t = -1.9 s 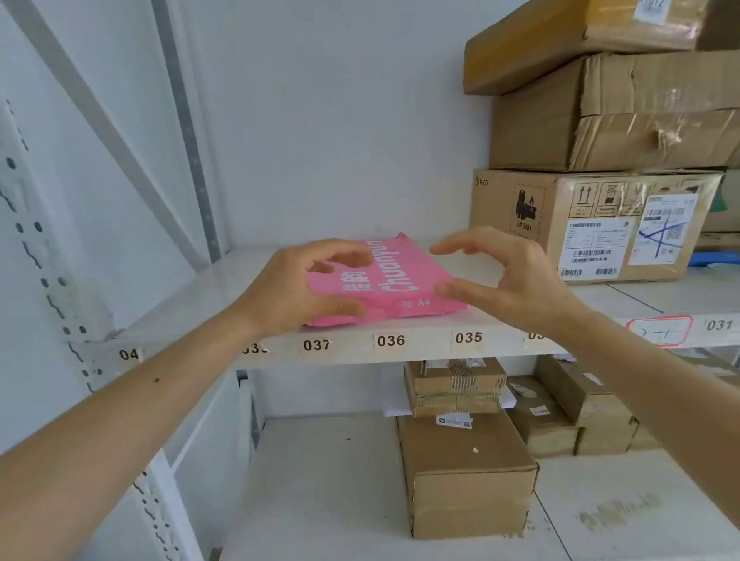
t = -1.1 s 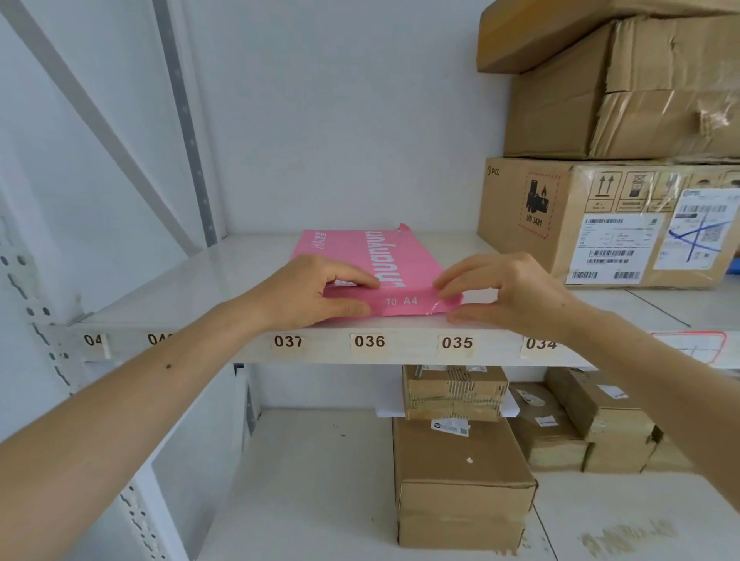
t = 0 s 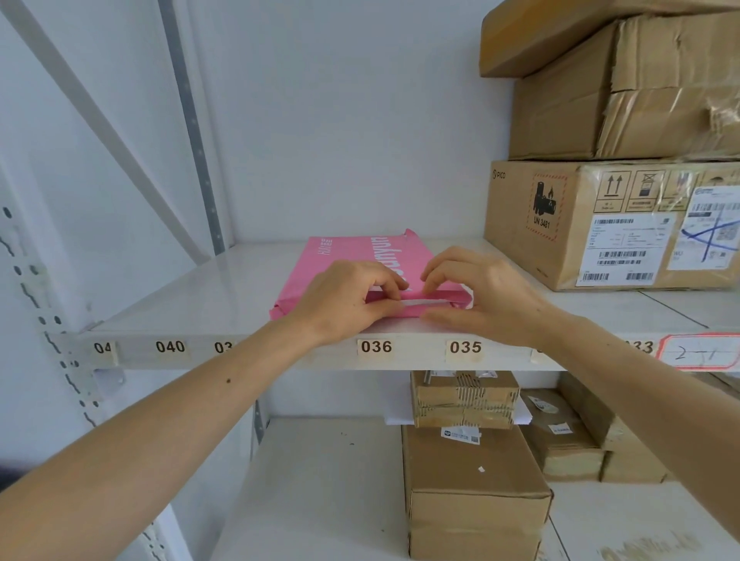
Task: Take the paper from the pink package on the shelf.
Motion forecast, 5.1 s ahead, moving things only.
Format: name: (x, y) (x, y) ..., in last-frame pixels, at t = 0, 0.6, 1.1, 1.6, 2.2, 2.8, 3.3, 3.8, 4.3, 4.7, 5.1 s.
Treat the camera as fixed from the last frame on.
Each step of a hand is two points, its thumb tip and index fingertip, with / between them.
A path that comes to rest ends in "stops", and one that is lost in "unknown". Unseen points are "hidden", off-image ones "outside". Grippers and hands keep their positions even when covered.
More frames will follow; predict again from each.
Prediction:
stack of white paper: hidden hidden hidden hidden hidden (363, 298) (363, 298) (358, 295) (356, 294) (363, 302) (343, 316)
left hand: (405, 304)/(401, 305) (375, 307)/(370, 304) (363, 318)/(359, 301) (355, 283)/(356, 267) (347, 287)/(364, 272) (360, 319)/(364, 275) (361, 322)/(365, 270) (361, 323)/(366, 269) (361, 322)/(365, 273) (351, 335)/(362, 303) (324, 338)/(334, 299)
right hand: (423, 311)/(428, 296) (418, 294)/(420, 296) (417, 285)/(423, 287) (422, 273)/(426, 274) (416, 289)/(398, 296) (401, 295)/(403, 305) (393, 301)/(394, 292) (392, 290)/(392, 293) (392, 285)/(399, 293) (399, 295)/(408, 302) (402, 312)/(408, 318)

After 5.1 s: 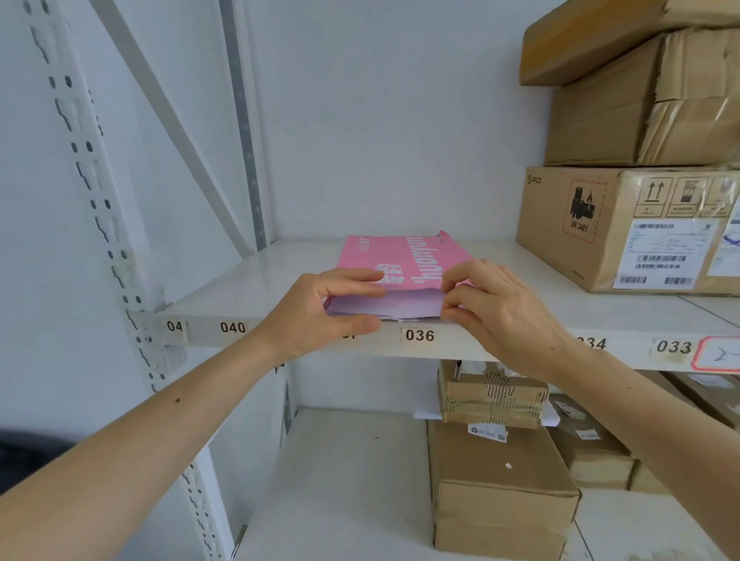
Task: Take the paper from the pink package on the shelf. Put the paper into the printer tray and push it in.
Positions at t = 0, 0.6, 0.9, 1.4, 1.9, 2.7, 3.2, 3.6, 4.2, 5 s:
stack of white paper: (395, 303) (392, 336) (409, 358) (430, 383) (446, 451) (645, 532) outside outside outside hidden
left hand: (375, 324)/(384, 289) (337, 309)/(361, 331) (364, 351)/(366, 349) (362, 393)/(363, 392) (366, 465)/(371, 459) (505, 546)/(514, 534) outside outside outside outside
right hand: (448, 302)/(452, 310) (460, 367)/(465, 372) (458, 421)/(466, 397) (488, 373)/(491, 388) (524, 455)/(520, 442) outside outside outside unknown

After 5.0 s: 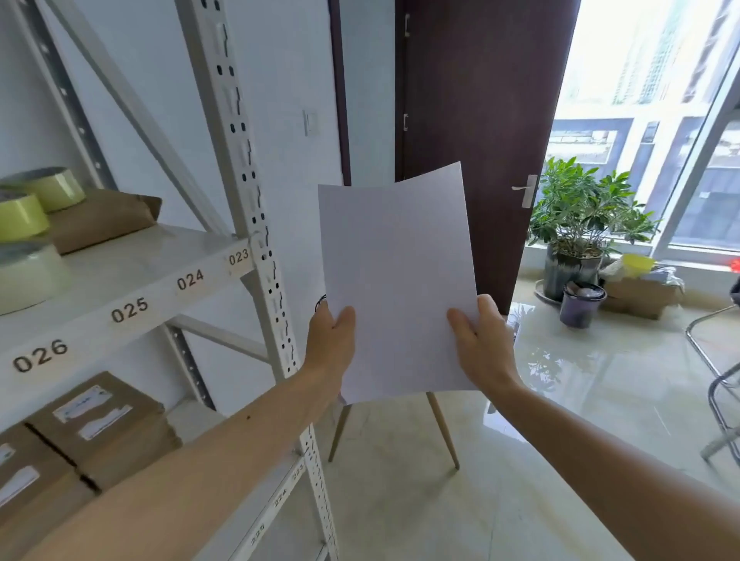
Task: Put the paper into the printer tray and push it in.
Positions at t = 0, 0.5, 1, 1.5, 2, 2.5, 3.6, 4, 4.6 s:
stack of white paper: (399, 286) (444, 244) (455, 227) (419, 223) (402, 226) (404, 228) (425, 245) (456, 269) (502, 302)
left hand: (348, 308)/(351, 299) (409, 259)/(412, 256) (429, 241)/(431, 237) (402, 240)/(400, 240) (398, 244)/(399, 244) (403, 248)/(398, 244) (426, 266)/(419, 266) (460, 288)/(450, 290) (513, 322)/(503, 322)
right hand: (458, 309)/(469, 320) (488, 257)/(496, 265) (487, 235)/(495, 234) (449, 225)/(454, 230) (422, 233)/(423, 239) (424, 239)/(421, 236) (443, 250)/(442, 249) (475, 272)/(472, 269) (521, 300)/(511, 298)

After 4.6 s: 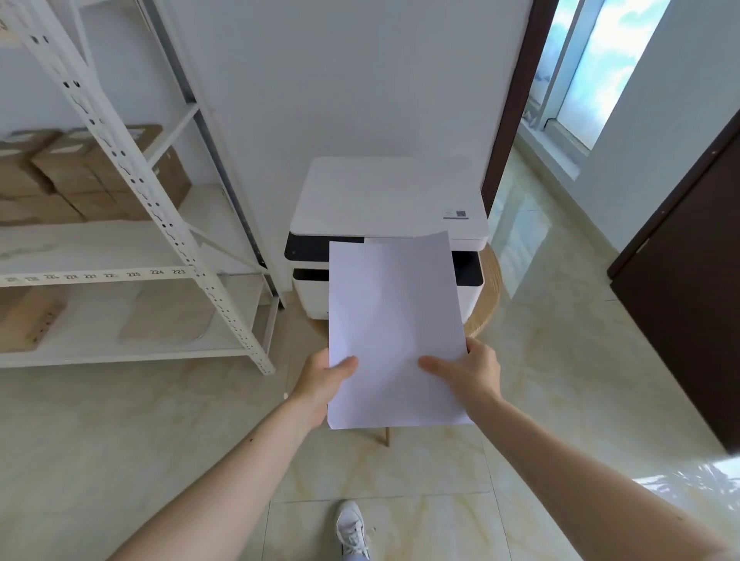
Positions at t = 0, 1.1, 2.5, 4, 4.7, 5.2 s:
stack of white paper: (395, 331) (394, 390) (390, 352) stops
left hand: (355, 360)/(358, 349) (360, 401)/(354, 400) (349, 380)/(344, 378) (396, 415)/(386, 390) (387, 408)/(385, 396) (390, 411)/(387, 392)
right hand: (421, 360)/(440, 348) (411, 409)/(430, 402) (427, 371)/(435, 382) (441, 390)/(437, 385) (442, 395)/(435, 392) (439, 392)/(446, 391)

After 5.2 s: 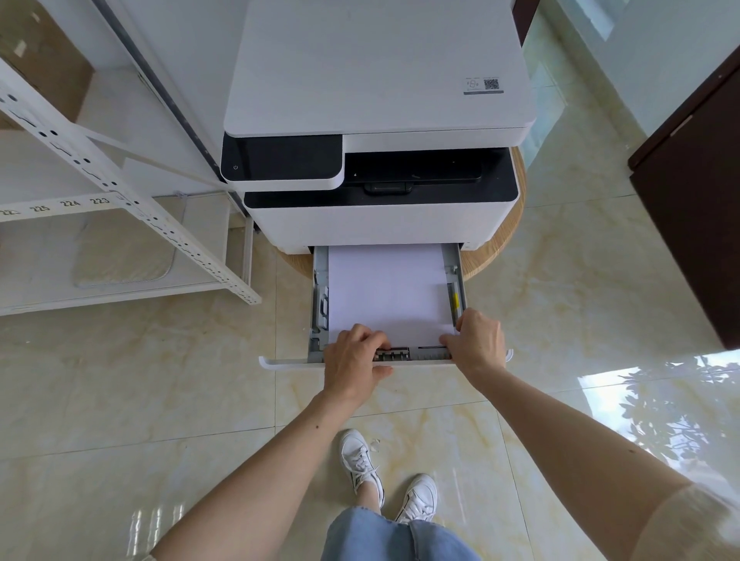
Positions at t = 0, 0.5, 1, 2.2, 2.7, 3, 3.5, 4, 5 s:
left hand: (393, 367)/(387, 344) (382, 377)/(376, 344) (356, 386)/(339, 366) (333, 315)/(315, 300) (329, 313)/(326, 310) (329, 313)/(320, 301) (333, 313)/(322, 300) (341, 329)/(319, 309) (340, 371)/(323, 332)
right hand: (452, 340)/(461, 338) (455, 339)/(460, 336) (454, 338)/(457, 340) (443, 316)/(462, 297) (453, 309)/(457, 300) (453, 310)/(452, 308) (451, 309)/(454, 303) (444, 325)/(459, 307) (442, 370)/(461, 337)

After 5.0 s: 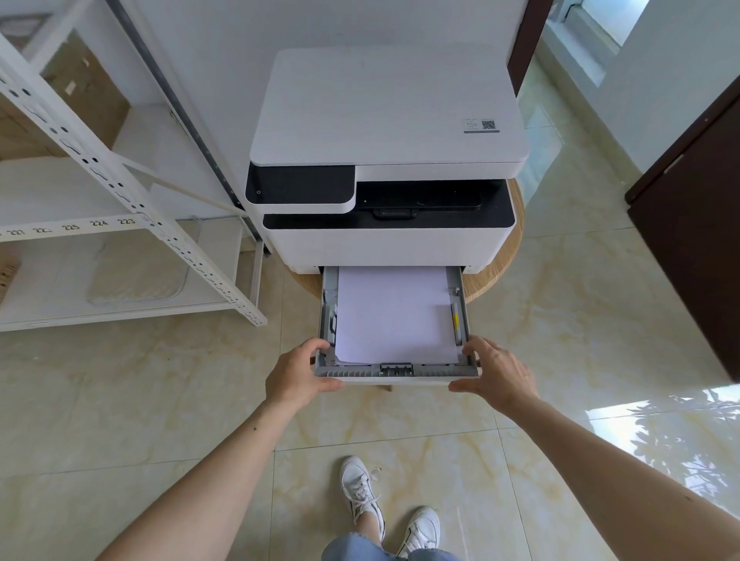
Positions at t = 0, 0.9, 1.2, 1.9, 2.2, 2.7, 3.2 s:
stack of white paper: (395, 313) (393, 285) (392, 279) (387, 272) (388, 271) hidden hidden
gray printer paper tray: (395, 326) (393, 296) (391, 289) (390, 280) (390, 279) (381, 273) (383, 275)
left hand: (346, 385)/(330, 347) (347, 317)/(312, 292) (341, 304)/(277, 266) (327, 285)/(288, 259) (323, 286)/(288, 252) (319, 268)/(281, 251) (306, 270)/(284, 254)
right hand: (445, 387)/(463, 355) (442, 322)/(472, 295) (438, 308)/(501, 257) (439, 287)/(492, 250) (441, 284)/(491, 247) (441, 267)/(493, 244) (458, 270)/(491, 251)

